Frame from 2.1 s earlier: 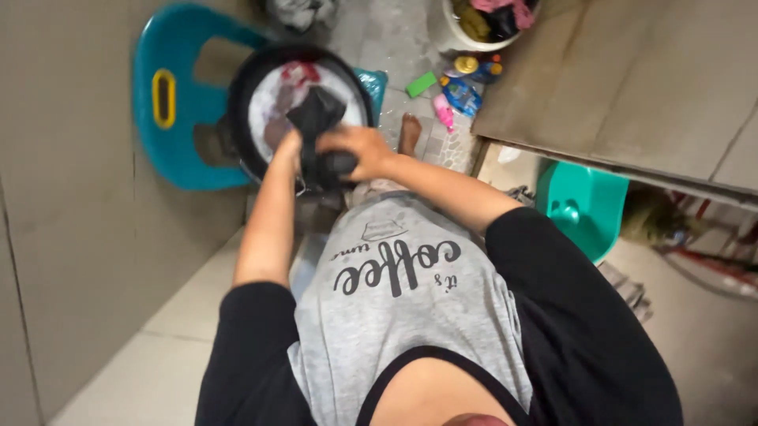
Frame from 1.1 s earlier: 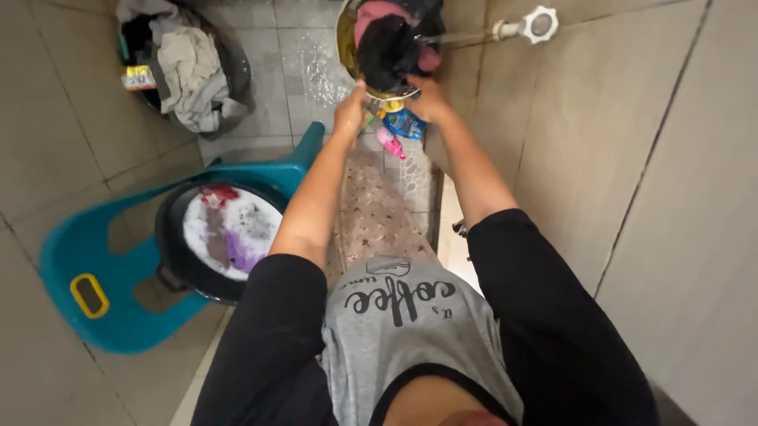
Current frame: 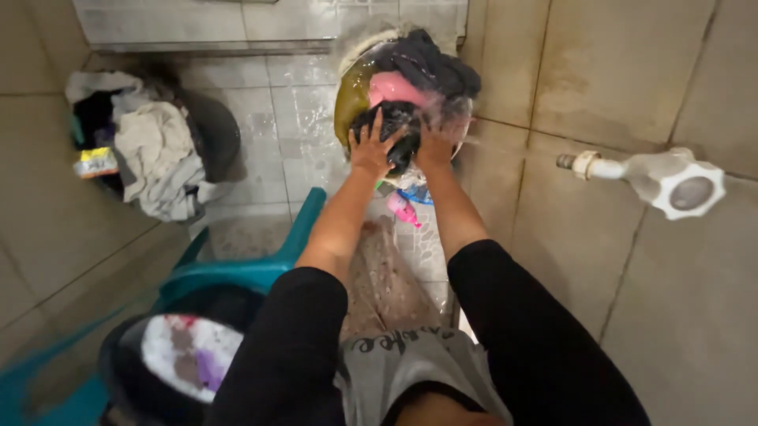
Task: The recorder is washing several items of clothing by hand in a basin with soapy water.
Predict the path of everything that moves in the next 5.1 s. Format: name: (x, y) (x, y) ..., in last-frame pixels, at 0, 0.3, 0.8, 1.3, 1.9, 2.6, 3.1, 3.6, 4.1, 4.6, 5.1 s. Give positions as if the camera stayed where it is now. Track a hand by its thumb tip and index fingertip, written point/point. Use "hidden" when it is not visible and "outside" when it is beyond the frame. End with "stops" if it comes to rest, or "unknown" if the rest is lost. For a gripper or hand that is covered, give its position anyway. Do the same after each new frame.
black garment: (391, 133) (408, 131) (413, 142) (382, 171) stops
red patterned cloth: (180, 321) (180, 321) (180, 321) (180, 321) (180, 321) (208, 350) (252, 282) (266, 314) (265, 362) (230, 359) (242, 343)
bright purple garment: (208, 367) (208, 367) (208, 367) (208, 367) (208, 367) outside (200, 421) outside outside stops
left hand: (394, 168)/(406, 127) (393, 150)/(398, 129) (397, 156)/(391, 144) (370, 175)/(371, 163) (237, 374)/(215, 374) (222, 419)/outside (279, 386)/(262, 368) (254, 385)/(245, 377) (222, 400)/(225, 371) (196, 376)/(205, 353) (208, 365)/(220, 349)
right hand: (415, 138)/(415, 100) (410, 124)/(418, 103) (412, 104)/(419, 66) (390, 151)/(396, 134) (255, 346)/(242, 344) (218, 398)/(227, 375) (298, 326)/(286, 315) (242, 334)/(226, 317) (216, 413)/(222, 410) outside outside

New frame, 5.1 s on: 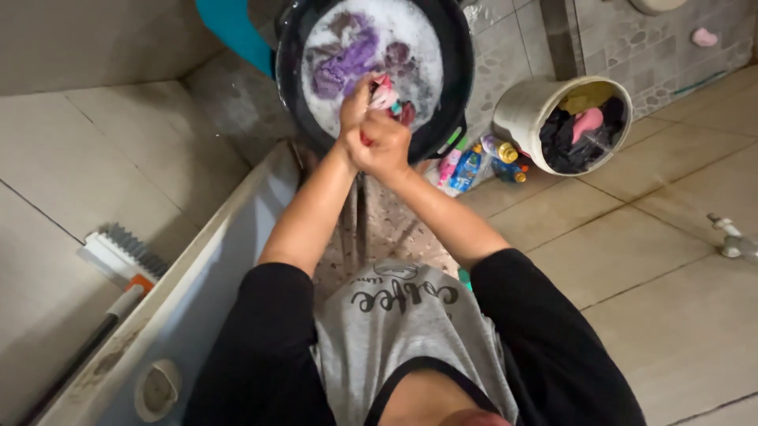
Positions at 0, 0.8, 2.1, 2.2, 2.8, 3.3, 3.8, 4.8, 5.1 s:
red patterned cloth: (384, 104) (387, 99) (390, 76) (383, 73) (381, 124) (383, 134) (367, 107) (396, 108) (403, 120)
left hand: (382, 87)/(384, 88) (382, 76)/(382, 75) (363, 124)/(355, 90) (354, 120)/(346, 75) (357, 111)/(359, 121) (362, 113)/(374, 115) (365, 100)/(374, 107) (416, 132)/(403, 120) (385, 88)/(382, 92)
right hand: (367, 116)/(377, 121) (369, 96)/(383, 94) (453, 82)/(432, 59) (454, 87)/(438, 67) (361, 108)/(368, 113) (358, 94)/(367, 111) (341, 118)/(350, 124) (406, 80)/(385, 85) (434, 81)/(391, 92)

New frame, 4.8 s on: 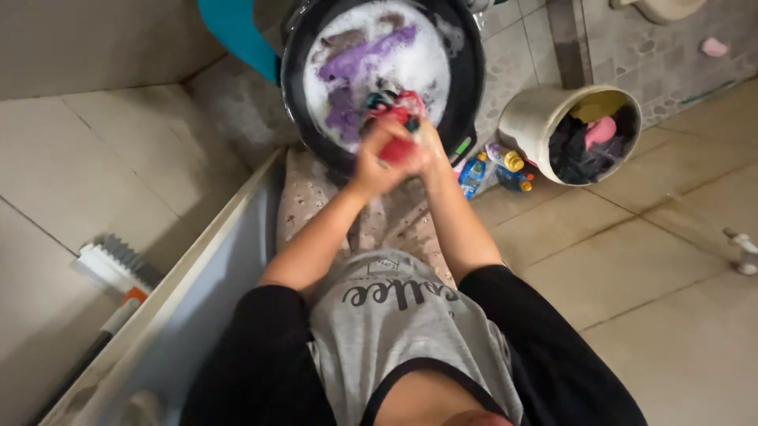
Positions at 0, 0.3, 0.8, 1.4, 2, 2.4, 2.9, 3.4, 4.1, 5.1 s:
red patterned cloth: (396, 128) (403, 141) (396, 144) (351, 178) (440, 169) (544, 212) (619, 202) (606, 182) stops
maroon cloth: (402, 105) (402, 105) (402, 105) (402, 105) (402, 105) (402, 105) (402, 105) (402, 105) (402, 105) (422, 161)
left hand: (417, 152)/(405, 140) (387, 108)/(383, 112) (372, 103)/(378, 102) (375, 155)/(369, 159) (453, 132)/(443, 141) (558, 178)/(537, 180) (600, 204)/(589, 201) (567, 184)/(556, 183) (470, 140)/(464, 145) (399, 183)/(406, 156)
right hand: (404, 102)/(383, 106) (435, 104)/(392, 112) (424, 122)/(417, 123) (328, 215)/(324, 208) (427, 203)/(437, 182) (559, 224)/(563, 209) (622, 225)/(609, 226) (586, 191)/(575, 183) (505, 162)/(499, 156) (440, 163)/(443, 153)

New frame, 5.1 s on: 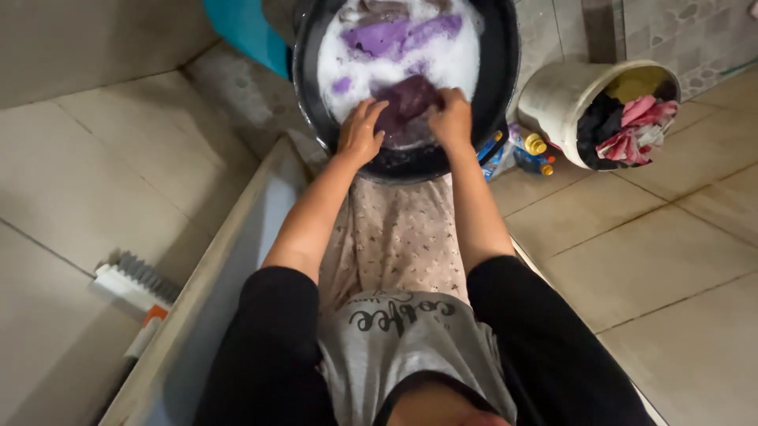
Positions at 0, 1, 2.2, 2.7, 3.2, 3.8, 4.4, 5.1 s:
maroon cloth: (406, 104) (396, 102) (388, 102) (388, 108) (382, 127) (400, 131) (394, 114) (423, 105)
left hand: (380, 131)/(385, 100) (378, 75)/(385, 84) (366, 96)/(366, 109) (370, 96)/(362, 99) (369, 137)/(368, 128) (391, 113)/(388, 110) (405, 99)/(391, 86) (407, 84)/(410, 94)
right hand: (425, 105)/(430, 94) (400, 95)/(407, 100) (402, 91)/(372, 94) (404, 88)/(421, 77) (390, 110)/(399, 108) (410, 79)/(410, 95) (410, 93)/(385, 93) (426, 103)/(428, 93)

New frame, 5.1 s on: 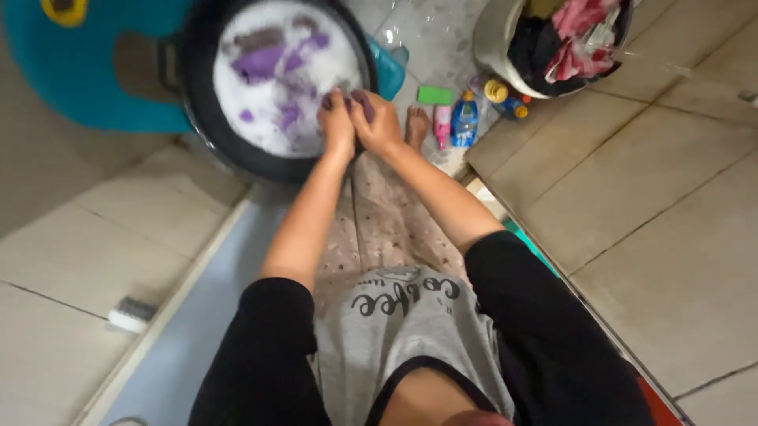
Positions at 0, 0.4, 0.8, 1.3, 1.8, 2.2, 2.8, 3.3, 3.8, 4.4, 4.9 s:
maroon cloth: (352, 104) (560, 102) (670, 62) (624, 43) stops
bright purple garment: (268, 60) (268, 60) (268, 60) (268, 60) (268, 60) (353, 55) (367, 74) (363, 120) (383, 76) (385, 93) (375, 104)
left hand: (339, 89)/(347, 98) (544, 65)/(515, 53) (635, 65)/(619, 49) (560, 57)/(561, 57) (367, 83)/(365, 89) (328, 115)/(317, 102) (365, 102)/(332, 71) (349, 108)/(342, 108) (366, 82)/(390, 75) (363, 58)/(376, 65) (375, 127)/(356, 101)
right hand: (353, 101)/(354, 91) (568, 88)/(555, 80) (665, 90)/(631, 97) (569, 66)/(555, 62) (357, 40)/(350, 19) (342, 106)/(346, 97) (385, 52)/(393, 35) (372, 96)/(372, 97) (352, 80)/(360, 74) (387, 47)/(388, 58) (388, 110)/(379, 80)

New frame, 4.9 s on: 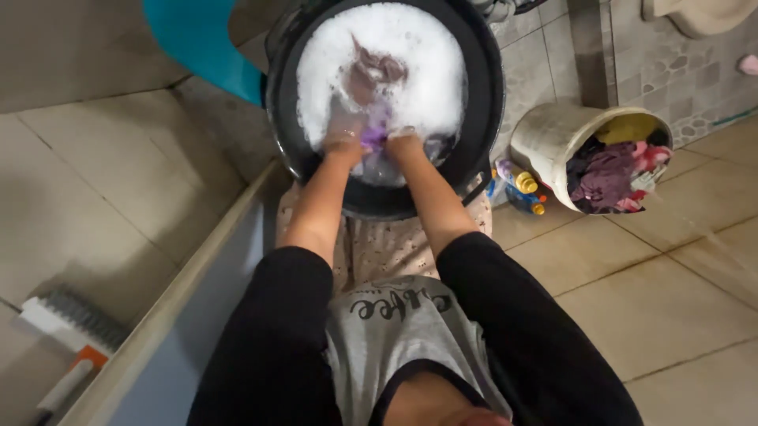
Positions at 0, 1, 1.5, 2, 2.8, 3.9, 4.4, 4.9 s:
bright purple garment: (374, 130) (385, 158) (380, 153) (361, 165) (465, 157) (590, 142) (574, 147) (615, 163)
left hand: (368, 152)/(357, 123) (358, 142)/(354, 117) (394, 145)/(387, 125) (349, 125)/(368, 124) (478, 137)/(464, 127) (575, 118)/(583, 119) (570, 123)/(570, 118) (589, 138)/(603, 127)
right hand: (384, 144)/(385, 114) (389, 126)/(371, 118) (403, 134)/(375, 128) (348, 196)/(372, 180) (459, 184)/(476, 175) (583, 141)/(621, 138) (582, 149)/(616, 140) (625, 161)/(657, 150)

